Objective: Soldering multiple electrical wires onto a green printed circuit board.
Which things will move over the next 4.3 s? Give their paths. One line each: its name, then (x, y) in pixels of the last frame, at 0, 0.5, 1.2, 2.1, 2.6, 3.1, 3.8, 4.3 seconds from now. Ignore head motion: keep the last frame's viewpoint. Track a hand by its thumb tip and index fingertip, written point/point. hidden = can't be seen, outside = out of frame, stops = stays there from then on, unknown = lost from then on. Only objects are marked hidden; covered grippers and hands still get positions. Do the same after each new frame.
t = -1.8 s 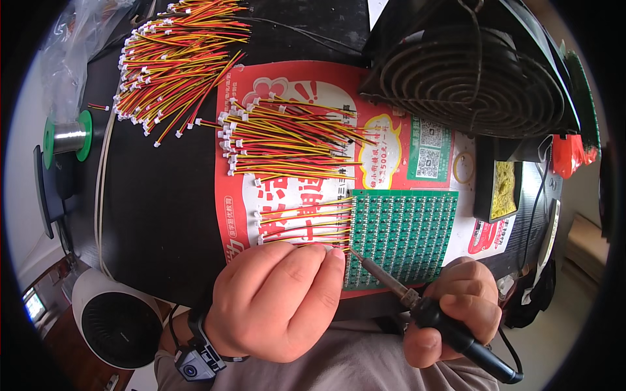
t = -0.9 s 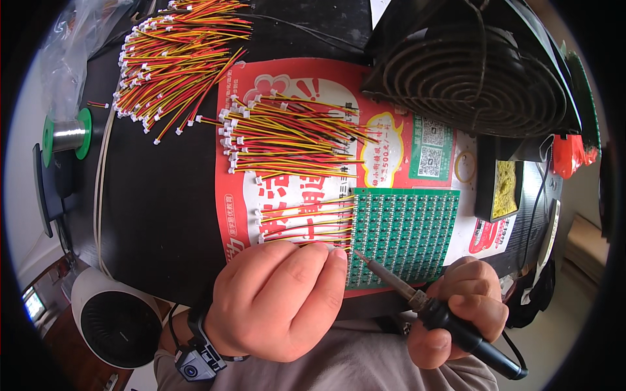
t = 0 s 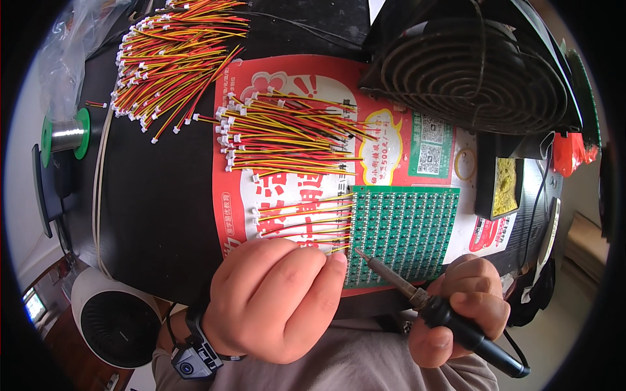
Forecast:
black soldering iron: (438, 313) (434, 311) (438, 314) (434, 314) (433, 314) (438, 314) (456, 316) (461, 316)
red-yellow-black wire with white plug: (333, 249) (331, 246) (330, 246) (331, 249) (330, 248) (330, 248) (309, 259) (309, 259)
left hand: (315, 269)/(337, 252) (317, 267)/(338, 248) (315, 270)/(338, 251) (317, 271)/(339, 252) (314, 271)/(338, 251) (315, 270)/(341, 251) (222, 184)/(221, 171) (222, 178)/(217, 160)
right hand: (418, 345)/(458, 295) (408, 337)/(452, 293) (416, 348)/(457, 299) (416, 342)/(454, 297) (415, 340)/(453, 296) (419, 347)/(458, 295) (445, 351)/(479, 297) (453, 351)/(476, 303)

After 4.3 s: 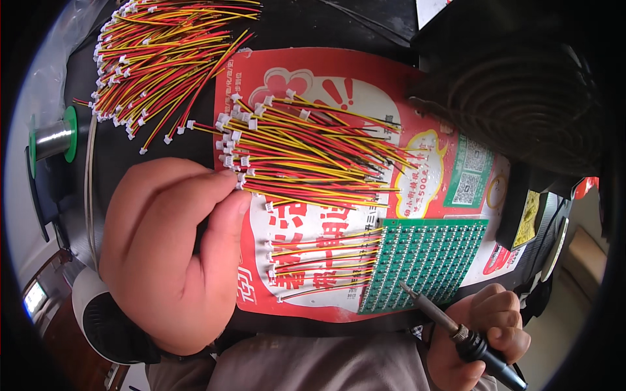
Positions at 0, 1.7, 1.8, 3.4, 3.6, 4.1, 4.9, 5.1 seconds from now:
black soldering iron: (469, 344) hidden hidden (484, 302) (485, 301) (487, 301) (490, 300) (486, 308)
red-yellow-black wire with white plug: (313, 198) hidden hidden hidden hidden hidden (504, 385) (325, 309)
right hand: (458, 376)/(485, 332) (474, 305)/(491, 277) (474, 309)/(486, 285) (470, 287)/(486, 272) (462, 287)/(470, 270) (470, 313)/(484, 290) (478, 292)/(492, 274) (475, 301)/(492, 282)

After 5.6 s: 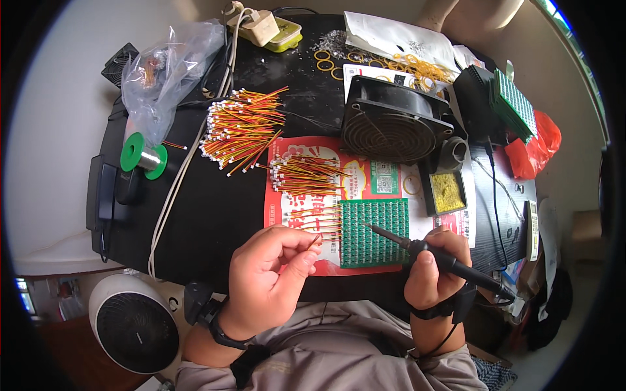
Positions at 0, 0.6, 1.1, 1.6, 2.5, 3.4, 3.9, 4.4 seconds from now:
black soldering iron: (436, 257) (411, 280) (403, 279) (400, 279) (399, 278) (403, 280) (400, 278) (398, 277)
red-yellow-black wire with white plug: (315, 240) (333, 245) (331, 242) stops
left hand: (313, 252)/(314, 247) (319, 260)/(329, 245) stops
right hand: (422, 252)/(435, 239) (392, 282)/(415, 262) (387, 285)/(410, 264) stops

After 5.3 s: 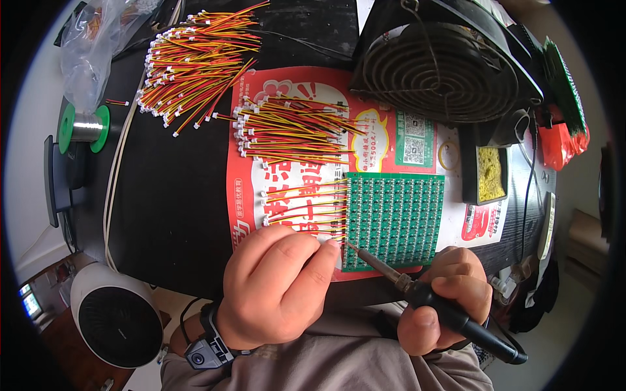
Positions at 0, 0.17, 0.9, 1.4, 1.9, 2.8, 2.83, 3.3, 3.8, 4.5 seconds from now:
black soldering iron: (428, 300) (428, 300) (426, 299) (430, 300) (433, 301) (440, 295) (441, 296) (439, 294) (437, 295) (434, 297)
red-yellow-black wire with white plug: (325, 234) (325, 234) (325, 233) (324, 233) (324, 233) (307, 231) stops
red-yellow-black wire with white plug: hidden hidden hidden hidden hidden (300, 158) (298, 159) (266, 166) (198, 201) (320, 275)
left hand: (312, 255)/(329, 243) (312, 255)/(329, 243) (312, 253)/(329, 243) (312, 253)/(329, 243) (312, 255)/(329, 241) (265, 169)/(264, 160) (264, 169)/(263, 160) (235, 187)/(233, 183) (227, 225)/(237, 229) (303, 255)/(319, 246)
right hand: (407, 306)/(440, 280) (407, 307)/(441, 281) (405, 307)/(439, 279) (407, 308)/(441, 280) (410, 314)/(446, 283) (422, 294)/(450, 273) (421, 294)/(449, 273) (417, 295)/(448, 274) (413, 299)/(451, 276) (411, 301)/(446, 277)

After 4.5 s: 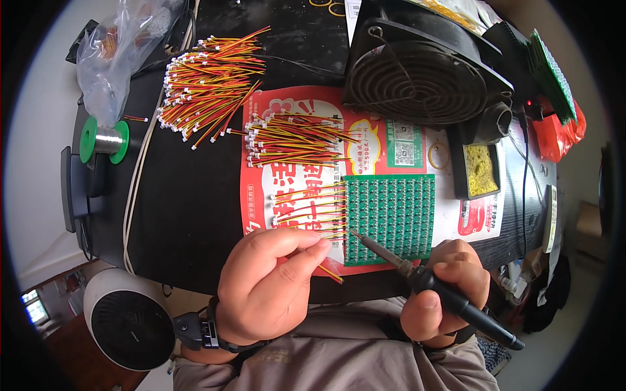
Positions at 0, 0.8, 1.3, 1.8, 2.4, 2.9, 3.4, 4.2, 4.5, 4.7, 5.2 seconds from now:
red-yellow-black wire with white plug: (325, 269) (331, 239) stops
left hand: (309, 251)/(323, 242) (317, 257)/(334, 247) (320, 256)/(336, 246) (321, 256)/(336, 246) (321, 256)/(336, 246) (319, 258)/(337, 246) stops

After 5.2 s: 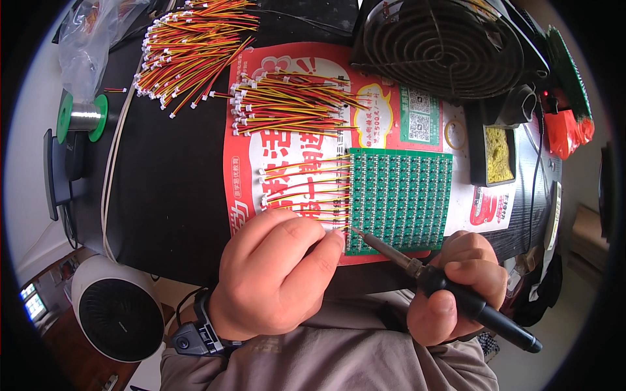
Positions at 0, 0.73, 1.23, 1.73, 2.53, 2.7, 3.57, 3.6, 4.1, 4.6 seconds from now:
black soldering iron: (440, 285) (441, 288) (436, 287) (435, 287) (436, 287) (436, 287) (546, 240) (555, 227) (546, 174) (529, 235)

